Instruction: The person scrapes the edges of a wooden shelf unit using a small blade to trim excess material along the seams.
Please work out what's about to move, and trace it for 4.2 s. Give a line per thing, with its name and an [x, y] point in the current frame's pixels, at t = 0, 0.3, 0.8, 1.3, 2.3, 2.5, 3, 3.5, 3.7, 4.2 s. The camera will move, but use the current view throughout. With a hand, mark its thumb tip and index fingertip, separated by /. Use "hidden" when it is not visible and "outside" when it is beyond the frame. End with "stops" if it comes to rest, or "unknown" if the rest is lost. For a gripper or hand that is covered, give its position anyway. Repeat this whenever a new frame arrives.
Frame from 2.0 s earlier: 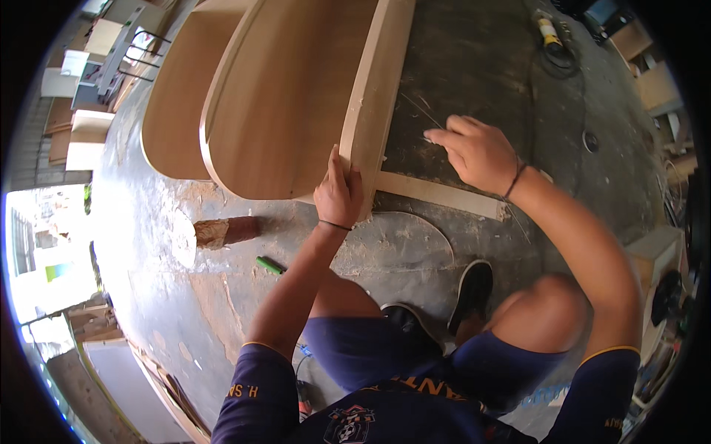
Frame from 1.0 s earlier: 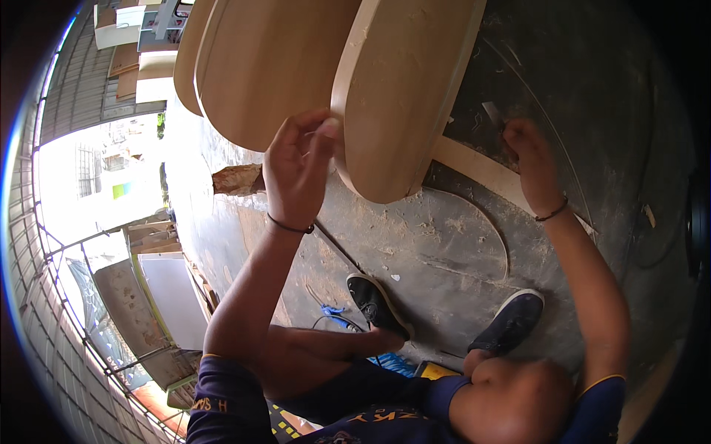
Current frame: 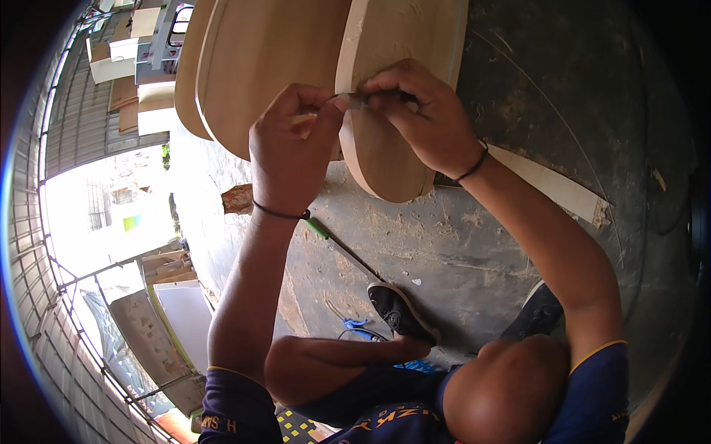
small metal scraper blade: [355, 101] [351, 110] [350, 110] [348, 114] [348, 128] [351, 133] [349, 124] [352, 137] [351, 139] [352, 146]
left hand: [339, 101]/[329, 104] [335, 111]/[325, 120] [335, 112]/[325, 119] [330, 119]/[322, 125] [333, 135]/[324, 142] [337, 146]/[328, 151] [333, 139]/[323, 143] [335, 148]/[326, 150] [333, 150]/[325, 153] [336, 159]/[326, 161]
right hand: [378, 101]/[368, 91] [372, 109]/[369, 98] [372, 112]/[366, 100] [370, 115]/[365, 105] [369, 127]/[368, 120] [371, 135]/[371, 128] [372, 124]/[369, 113] [374, 132]/[371, 122] [373, 132]/[369, 123] [374, 142]/[369, 131]

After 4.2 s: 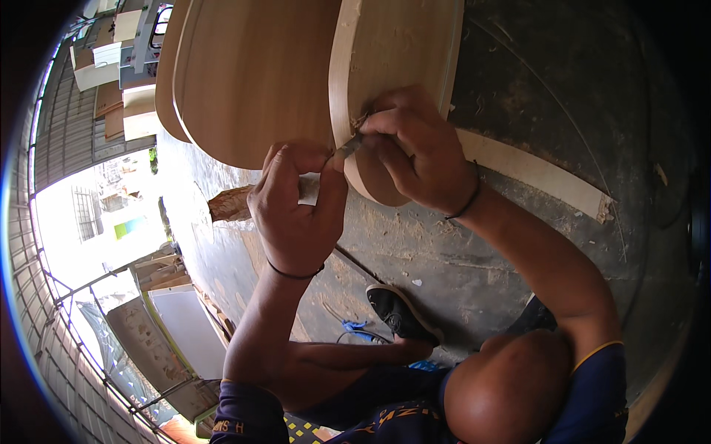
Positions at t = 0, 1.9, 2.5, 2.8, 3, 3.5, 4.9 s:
small metal scraper blade: [350, 147] outside outside [342, 5] [370, 214] hidden [331, 33]
left hand: [332, 163]/[320, 165] [338, 146]/[378, 131] [352, 145]/[389, 125] [348, 139]/[397, 125] [347, 142]/[391, 122] [350, 143]/[380, 125] [364, 145]/[379, 129]
right hand: [374, 141]/[369, 129] outside [380, 184]/[350, 176] [386, 45]/[341, 25] [389, 191]/[356, 190] [379, 139]/[342, 130] [375, 87]/[341, 71]

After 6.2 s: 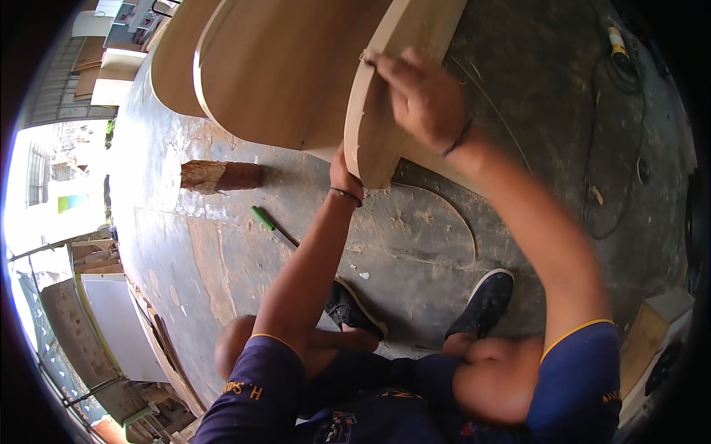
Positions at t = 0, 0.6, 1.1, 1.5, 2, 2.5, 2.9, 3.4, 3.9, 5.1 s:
small metal scraper blade: [369, 60] [372, 89] [350, 115] [344, 186] hidden hidden hidden hidden hidden [454, 59]
left hand: [342, 138]/[355, 128] [343, 139]/[357, 130] [349, 139]/[362, 130] [347, 142]/[361, 134] [344, 142]/[362, 133] [342, 143]/[356, 133] [340, 144]/[354, 135] [343, 143]/[357, 135] [354, 132]/[370, 130] [370, 95]/[350, 69]
right hand: [388, 91]/[363, 76] [383, 113]/[359, 102] [374, 130]/[340, 114] [369, 163]/[333, 160] [353, 154]/[333, 148] [393, 83]/[365, 66] [397, 71]/[371, 52] [381, 84]/[352, 67] [389, 84]/[354, 68] [456, 77]/[456, 57]

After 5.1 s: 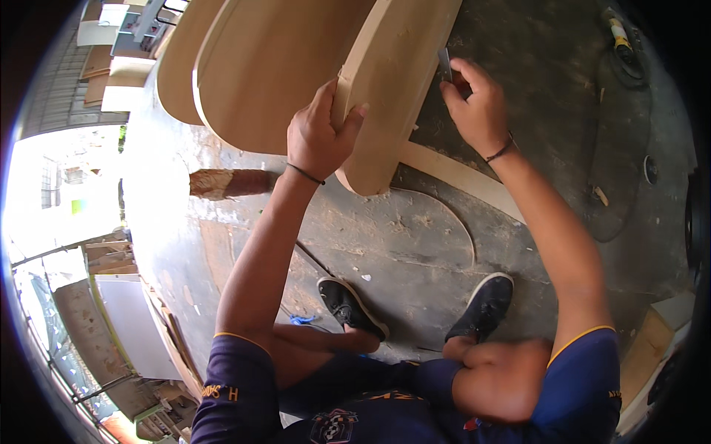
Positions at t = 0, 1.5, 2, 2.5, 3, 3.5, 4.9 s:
small metal scraper blade: [446, 64] [413, 199] [380, 195] [350, 150] [379, 198] [338, 129] [380, 195]
left hand: [361, 107]/[342, 82] outside outside outside outside stops
right hand: [448, 83]/[447, 63] [405, 215]/[410, 203] [368, 203]/[381, 193] [346, 178]/[360, 158] [365, 207]/[377, 199] [346, 165]/[361, 143] [367, 205]/[377, 195]

